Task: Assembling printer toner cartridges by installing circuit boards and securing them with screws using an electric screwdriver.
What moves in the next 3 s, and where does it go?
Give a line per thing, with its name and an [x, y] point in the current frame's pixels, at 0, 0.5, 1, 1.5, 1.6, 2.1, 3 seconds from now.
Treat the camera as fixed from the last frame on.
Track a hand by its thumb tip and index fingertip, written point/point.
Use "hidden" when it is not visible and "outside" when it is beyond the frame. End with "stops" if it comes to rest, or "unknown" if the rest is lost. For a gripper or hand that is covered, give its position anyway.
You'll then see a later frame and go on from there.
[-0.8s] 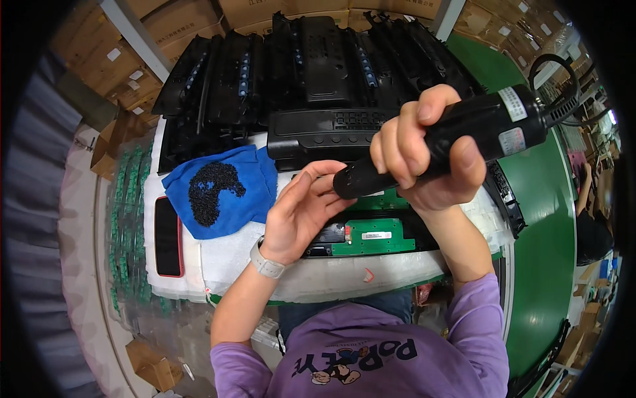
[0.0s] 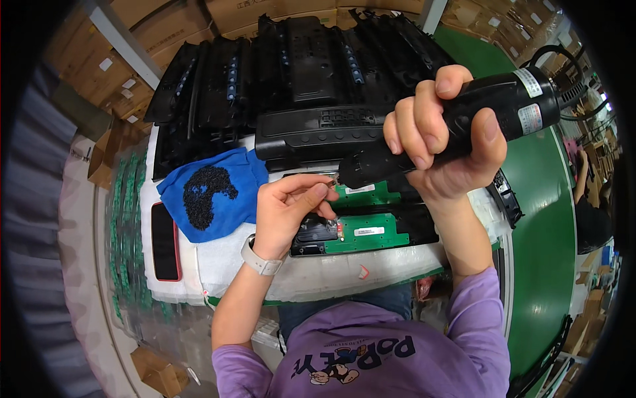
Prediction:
black electric screwdriver: [457, 124] [449, 124] [443, 129] [409, 177] [402, 190] [411, 187] [433, 171]
left hand: [322, 187]/[330, 180] [331, 199]/[335, 190] [341, 207]/[338, 187] [332, 204]/[330, 198] [332, 204]/[330, 200] [328, 203]/[328, 198] [207, 173]/[215, 172]
right hand: [495, 117]/[447, 79] [488, 118]/[429, 87] [434, 128]/[409, 114] [358, 207]/[363, 178] [343, 222]/[354, 192] [382, 216]/[375, 176] [430, 190]/[408, 154]

